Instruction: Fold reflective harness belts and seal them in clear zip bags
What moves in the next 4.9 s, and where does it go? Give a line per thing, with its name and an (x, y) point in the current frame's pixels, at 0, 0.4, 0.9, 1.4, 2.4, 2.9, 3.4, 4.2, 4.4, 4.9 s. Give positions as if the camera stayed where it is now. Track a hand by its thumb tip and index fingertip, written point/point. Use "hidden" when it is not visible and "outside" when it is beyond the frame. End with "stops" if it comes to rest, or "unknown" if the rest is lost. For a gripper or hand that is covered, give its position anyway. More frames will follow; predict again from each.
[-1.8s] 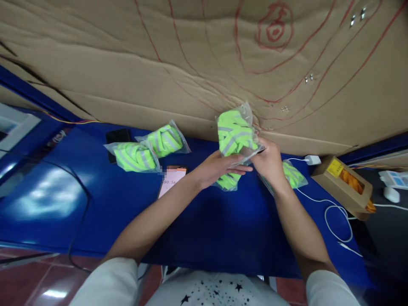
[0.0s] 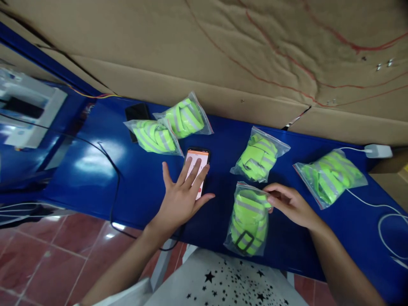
zip bag with neon reflective harness: (249, 219) (251, 223) (250, 219) (250, 217) (245, 219) (240, 227) (240, 224) (237, 226) stops
left hand: (213, 193)/(211, 166) (255, 210)/(258, 188) (253, 208)/(253, 189) (248, 187)/(255, 193) (244, 186)/(249, 188) (245, 200)/(255, 197) (248, 203)/(247, 196) (247, 202)/(246, 202) stops
right hand: (267, 199)/(262, 195) (276, 211)/(268, 204) (279, 203)/(279, 203) (275, 201)/(271, 190) (271, 194)/(271, 193) (268, 203)/(266, 199) (260, 201)/(267, 205) (266, 207)/(270, 208) stops

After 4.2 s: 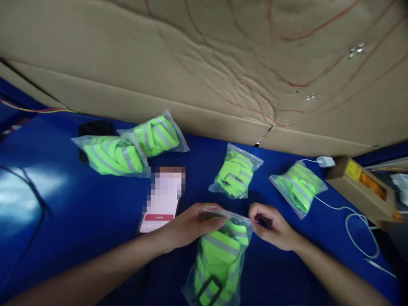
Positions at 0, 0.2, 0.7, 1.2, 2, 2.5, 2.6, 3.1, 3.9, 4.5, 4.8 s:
zip bag with neon reflective harness: (220, 257) (218, 256) (219, 260) (218, 261) (218, 263) (218, 271) (218, 271) (218, 274) (217, 275) (219, 274) (220, 279)
left hand: (229, 221)/(229, 222) (229, 220)/(229, 222) (229, 221)/(229, 222) (229, 222)/(229, 222) (226, 218)/(226, 225) (227, 221)/(231, 225) (227, 220)/(230, 227) (230, 227)/(229, 231) stops
right hand: (250, 225)/(255, 226) (250, 225)/(254, 226) (250, 224)/(254, 226) (250, 223)/(253, 225) (247, 226)/(251, 230) (245, 230)/(251, 234) (245, 231)/(251, 235) (243, 235)/(244, 235) (239, 233)/(237, 232) (238, 236)/(239, 234) (238, 240)/(239, 238)

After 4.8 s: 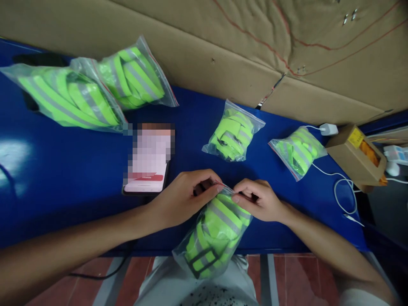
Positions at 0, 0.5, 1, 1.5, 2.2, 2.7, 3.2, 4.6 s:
left hand: (225, 187)/(224, 192) (222, 186)/(224, 187) (226, 191)/(227, 192) (226, 191)/(224, 198) (223, 198)/(224, 203) (221, 196)/(226, 199) (220, 194)/(225, 197) (222, 197)/(224, 201)
right hand: (233, 200)/(234, 198) (234, 197)/(229, 189) (234, 197)/(231, 194) (233, 203)/(231, 200) (229, 203)/(230, 202) (232, 204)/(233, 203) (236, 203)/(236, 202) (233, 202)/(234, 199)

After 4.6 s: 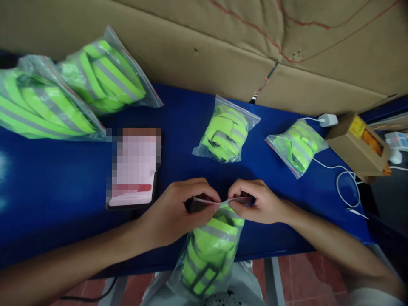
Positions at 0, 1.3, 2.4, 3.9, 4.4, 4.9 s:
zip bag with neon reflective harness: (209, 251) (216, 234) (219, 214) (210, 220) (229, 197) (272, 158)
left hand: (217, 204)/(220, 208) (218, 201)/(219, 207) (206, 174)/(210, 187) (200, 166)/(197, 184) (218, 192)/(213, 158) (215, 188)/(213, 159)
right hand: (230, 207)/(231, 204) (226, 206)/(224, 206) (240, 188)/(254, 191) (240, 188)/(252, 204) (266, 162)/(262, 181) (288, 152)/(304, 142)

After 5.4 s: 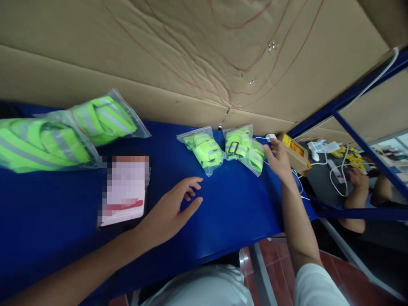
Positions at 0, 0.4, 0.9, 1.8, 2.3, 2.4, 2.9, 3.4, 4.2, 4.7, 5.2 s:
clear zip bag: (254, 157) (256, 157) (245, 162) (221, 173) (215, 191) (209, 193) (215, 178) (215, 177) (213, 180) (213, 183) (215, 180)
neon reflective harness belt: (254, 157) (256, 157) (245, 162) (221, 173) (216, 190) (210, 191) (216, 178) (215, 177) (214, 179) (213, 183) (215, 180)
left hand: (202, 196)/(202, 181) (201, 195)/(204, 188) (207, 207)/(209, 194) (205, 198)/(195, 190) (211, 226)/(211, 213) (211, 223)/(207, 211) (207, 213)/(210, 204) (203, 203)/(206, 204) (203, 200)/(204, 206) (202, 208)/(203, 213) (203, 211)/(204, 213)

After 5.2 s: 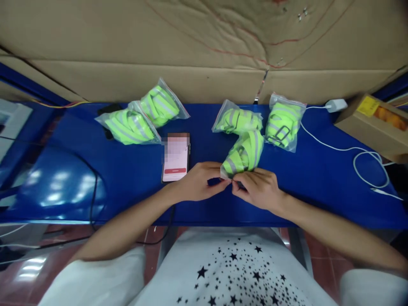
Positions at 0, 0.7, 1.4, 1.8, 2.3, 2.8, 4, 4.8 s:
clear zip bag: (244, 155) (240, 165) (258, 147) (256, 155) (258, 148) (362, 62) (263, 100) (263, 100)
neon reflective harness belt: (244, 155) (241, 170) (256, 155) (250, 161) (247, 159) (228, 143) (250, 158) (284, 156)
zip bag with neon reflective harness: (238, 119) (238, 119) (238, 119) (238, 119) (238, 119) (238, 119) (238, 119) (225, 144)
left hand: (230, 181)/(231, 183) (225, 174)/(215, 184) (229, 168)/(234, 155) (237, 178)/(235, 155) (227, 171)/(220, 164) (210, 146)/(201, 141) (223, 129)/(220, 115) (231, 166)/(224, 163)
right hand: (236, 177)/(237, 182) (263, 153)/(260, 142) (294, 139)/(290, 150) (280, 135)/(267, 143) (291, 132)/(290, 148) (388, 97)/(360, 97) (238, 185)/(229, 166) (249, 169)/(236, 163)

